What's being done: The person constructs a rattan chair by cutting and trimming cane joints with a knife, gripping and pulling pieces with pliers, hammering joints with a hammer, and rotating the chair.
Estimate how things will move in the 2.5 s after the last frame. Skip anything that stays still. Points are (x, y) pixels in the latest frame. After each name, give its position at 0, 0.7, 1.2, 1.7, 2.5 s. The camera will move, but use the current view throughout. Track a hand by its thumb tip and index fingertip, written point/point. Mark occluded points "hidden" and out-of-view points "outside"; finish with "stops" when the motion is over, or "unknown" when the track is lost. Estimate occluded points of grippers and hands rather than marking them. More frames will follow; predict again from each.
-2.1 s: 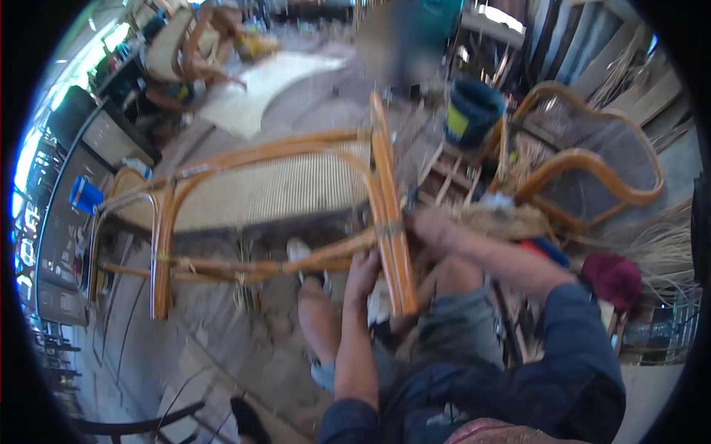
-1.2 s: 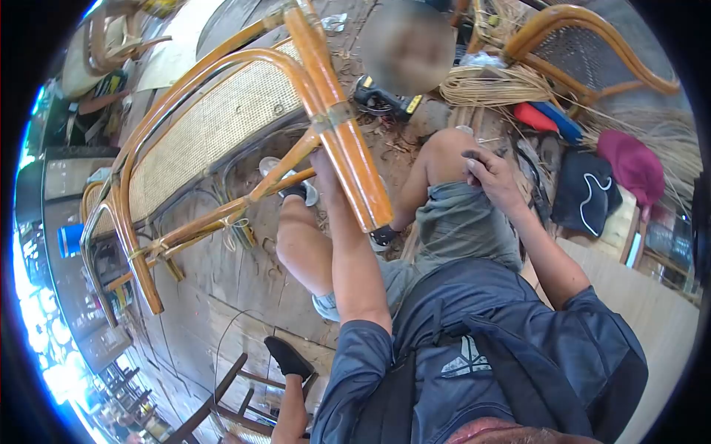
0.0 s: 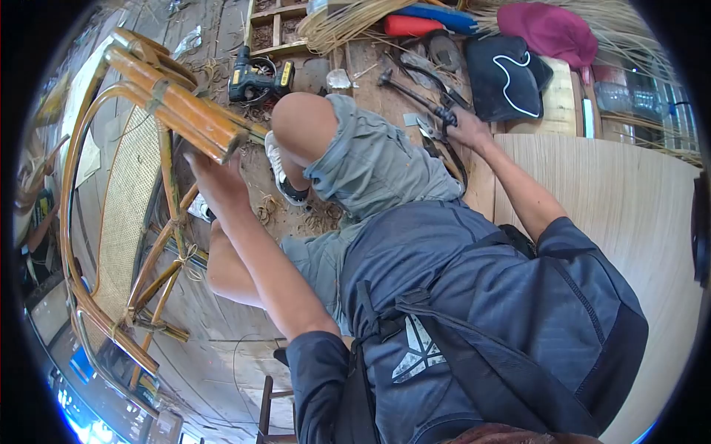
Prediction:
hammer with blue wrapped handle: (424, 102) (411, 122) (438, 108) outside (111, 123)
knife with dark taped handle: (431, 131) hidden hidden (315, 186) (101, 239)
left hand: (197, 151)/(205, 137) (289, 186)/(284, 178) (344, 200)/(320, 183) (360, 181)/(326, 140) (104, 233)/(102, 225)
right hand: (447, 130)/(450, 117) (433, 145)/(437, 140) (445, 130)/(447, 119) (367, 118)/(372, 107) (127, 157)/(134, 125)

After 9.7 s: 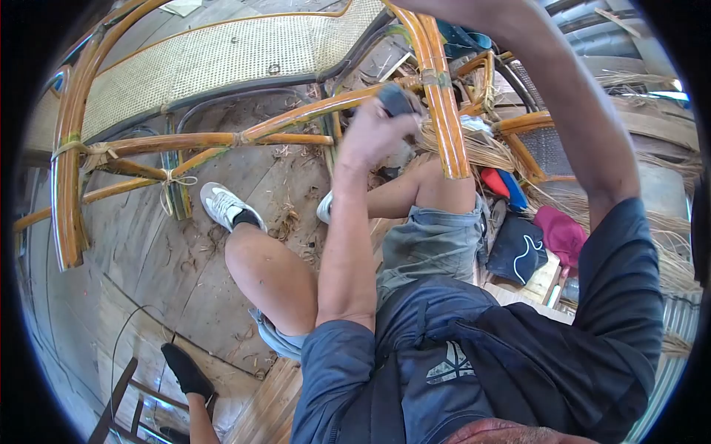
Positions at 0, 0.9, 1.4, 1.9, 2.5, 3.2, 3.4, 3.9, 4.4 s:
hammer with blue wrapped handle: hidden (462, 163) (463, 155) (466, 150) (465, 155) (463, 156) (464, 159) (462, 166) (396, 1)
knife with dark taped handle: hidden (385, 60) (403, 80) (370, 70) (407, 104) (405, 113) (365, 114) (339, 63) (339, 63)

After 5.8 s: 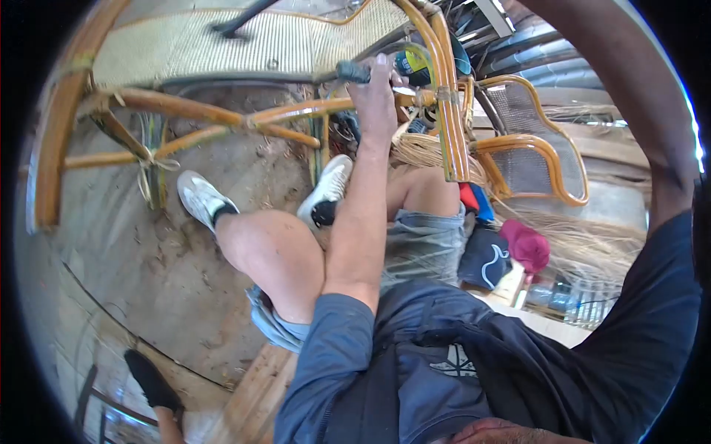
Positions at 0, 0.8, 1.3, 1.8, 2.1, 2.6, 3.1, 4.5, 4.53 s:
hammer with blue wrapped handle: (256, 9) (274, 17) (285, 22) (351, 35) outside (483, 127) (490, 128) (493, 135) (492, 137)
knife with dark taped handle: (372, 78) (377, 82) (379, 83) (379, 82) (384, 85) (388, 80) (446, 68) (427, 104) (425, 104)
left hand: (383, 61)/(387, 70) (385, 62)/(381, 68) (381, 63)/(375, 68) (381, 63)/(373, 67) (341, 54)/(338, 55) (364, 45)/(357, 60) (446, 32)/(438, 48) (396, 68)/(398, 89) (391, 65)/(396, 83)
right hand: (330, 0)/(357, 0) outside outside outside (399, 6)/outside (478, 135)/(470, 133) (484, 132)/(474, 137) stops

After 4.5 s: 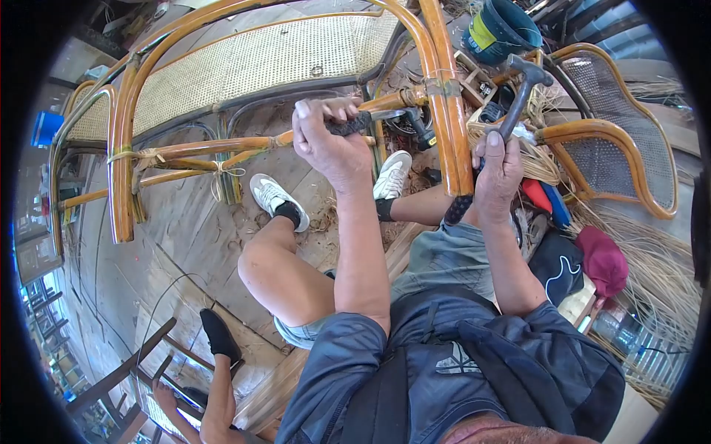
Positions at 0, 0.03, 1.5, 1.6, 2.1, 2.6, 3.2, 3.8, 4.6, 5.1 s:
hammer with blue wrapped handle: (503, 131) (504, 133) (501, 132) (501, 133) (516, 193) hidden hidden hidden hidden hidden
knife with dark taped handle: (364, 121) (366, 120) hidden hidden hidden hidden hidden hidden (392, 148) hidden
left hand: (305, 101)/(323, 117) (304, 99)/(321, 112) (419, 118)/(413, 114) (413, 113)/(410, 112) (379, 110)/(376, 118) (396, 95)/(397, 85) (363, 70)/(362, 70) (386, 97)/(381, 93) (399, 92)/(404, 99) (394, 120)/(391, 109)
right hand: (494, 133)/(486, 136) (494, 133)/(486, 135) (490, 133)/(482, 136) (490, 132)/(482, 137) (514, 173)/(509, 181) (497, 271)/(500, 266) (432, 124)/(412, 123) (418, 105)/(410, 104) (410, 97)/(397, 97) (436, 102)/(420, 92)

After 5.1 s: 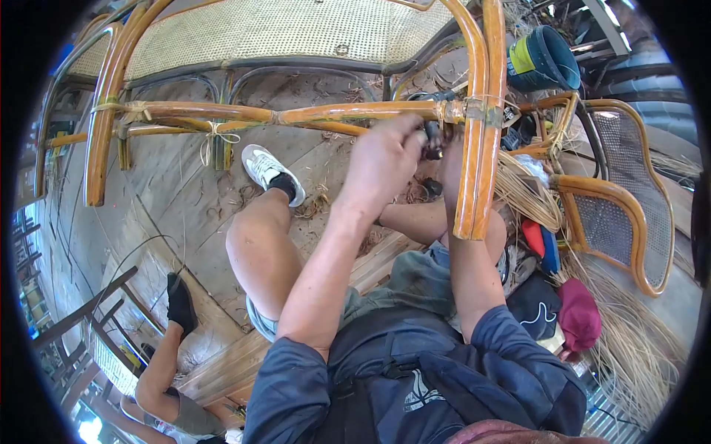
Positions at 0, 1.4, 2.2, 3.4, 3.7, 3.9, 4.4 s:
knife with dark taped handle: hidden hidden hidden hidden (402, 112) (404, 138) (436, 219)
curled rattan binding strip: (447, 115) (447, 107) (444, 95) (445, 91) (454, 95) (451, 97) (454, 154)
left hand: (420, 134)/(419, 120) (445, 68)/(429, 87) (428, 94)/(416, 101) (409, 72)/(398, 72) (455, 71)/(448, 85) (442, 68)/(444, 91) (438, 152)/(449, 165)
right hand: (469, 124)/(454, 107) (452, 85)/(435, 71) (467, 111)/(452, 99) (455, 83)/(437, 73) (451, 86)/(432, 78) (445, 90)/(425, 82) (481, 158)/(470, 150)

